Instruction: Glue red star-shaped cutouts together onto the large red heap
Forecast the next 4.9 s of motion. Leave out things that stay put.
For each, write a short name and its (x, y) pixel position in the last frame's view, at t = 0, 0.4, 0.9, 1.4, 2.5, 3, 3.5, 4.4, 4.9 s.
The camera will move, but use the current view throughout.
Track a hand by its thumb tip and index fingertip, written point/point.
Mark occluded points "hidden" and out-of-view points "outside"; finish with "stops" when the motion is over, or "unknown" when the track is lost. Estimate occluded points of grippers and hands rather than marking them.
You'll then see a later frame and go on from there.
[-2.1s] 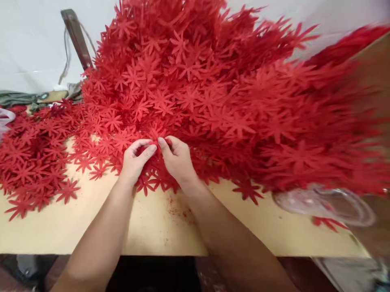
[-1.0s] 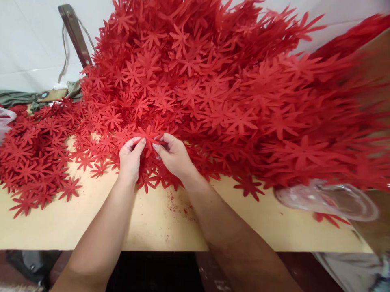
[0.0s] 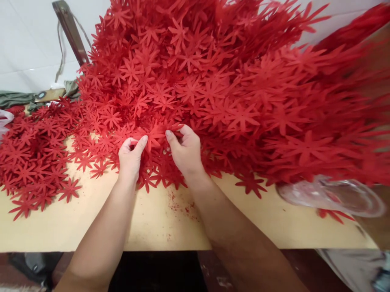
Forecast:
left hand: (148, 135)/(139, 146) (151, 139)/(141, 141) (148, 136)/(147, 138) (150, 142)/(143, 127) (162, 143)/(159, 139) (151, 137)/(148, 131) (159, 142)/(153, 144) (160, 141)/(152, 142) (149, 136)/(143, 141)
right hand: (165, 130)/(168, 133) (165, 129)/(170, 138) (161, 134)/(163, 133) (151, 144)/(153, 134) (155, 137)/(160, 139) (169, 125)/(171, 144) (161, 133)/(161, 136) (158, 134)/(159, 139) (182, 122)/(180, 125)

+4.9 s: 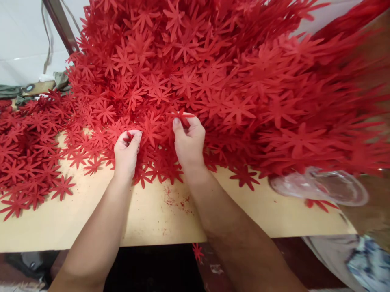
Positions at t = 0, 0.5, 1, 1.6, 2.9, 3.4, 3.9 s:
stack of red star-shaped cutouts: (136, 135) (139, 134) (144, 135) (146, 136) (152, 129) (142, 135) (146, 133)
left hand: (143, 131)/(137, 136) (144, 130)/(141, 137) (146, 133)/(145, 133) (147, 132)/(143, 148) (150, 135)/(151, 131) (138, 130)/(136, 136) (149, 134)/(143, 137)
right hand: (177, 116)/(175, 118) (154, 130)/(156, 138) (151, 134)/(151, 127) (145, 136)/(146, 135) (151, 128)/(157, 143) (142, 138)/(147, 140) (154, 126)/(152, 121)

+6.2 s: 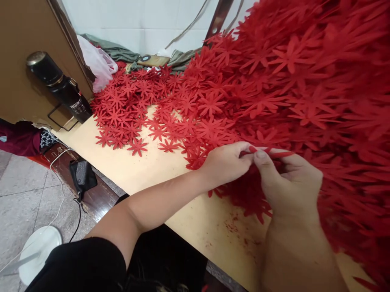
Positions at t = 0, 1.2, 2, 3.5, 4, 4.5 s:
small stack of red star cutouts: hidden hidden (298, 160) hidden (278, 172) (266, 172)
right hand: (253, 153)/(255, 153) (257, 149)/(253, 142) (368, 125)/(284, 151) (366, 159)/(339, 108) (336, 146)/(328, 103) (371, 120)/(307, 100)

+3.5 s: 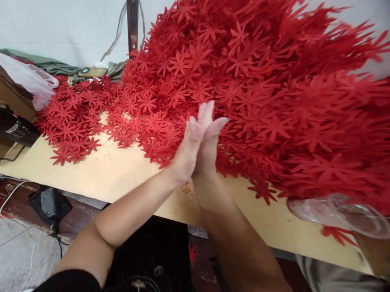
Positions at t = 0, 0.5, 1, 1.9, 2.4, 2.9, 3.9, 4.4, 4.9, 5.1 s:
small stack of red star cutouts: hidden (189, 144) (185, 146) (158, 129) (157, 134) (150, 134) (166, 129) (167, 131) (166, 131) (163, 131)
right hand: (214, 124)/(201, 99) (199, 121)/(196, 97) (207, 104)/(189, 96) unknown

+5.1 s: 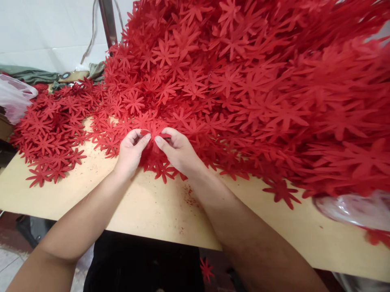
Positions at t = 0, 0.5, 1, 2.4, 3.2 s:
small stack of red star cutouts: (152, 135) (154, 134) (138, 134) (152, 134) (150, 144)
left hand: (155, 135)/(149, 136) (154, 132)/(147, 135) (140, 130)/(133, 132) (147, 134)/(152, 121) (154, 136)/(151, 136)
right hand: (151, 137)/(156, 140) (146, 143)/(154, 143) (156, 136)/(165, 136) (161, 130)/(168, 131) (153, 139)/(165, 146)

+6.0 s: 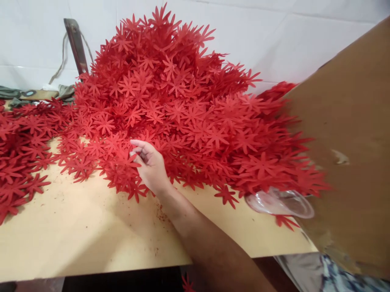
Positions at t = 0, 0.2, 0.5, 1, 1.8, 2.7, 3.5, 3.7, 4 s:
small stack of red star cutouts: (130, 154) (128, 157) (142, 161) (128, 158) (123, 156) (122, 161) (114, 150) (117, 151) (121, 158)
right hand: (129, 154)/(129, 145) (129, 151)/(131, 153) (137, 146)/(140, 148) (127, 154)/(132, 154) (123, 156)/(129, 157) (128, 159)/(126, 161) (133, 153)/(136, 158) (135, 152)/(138, 138) (118, 163)/(122, 159)

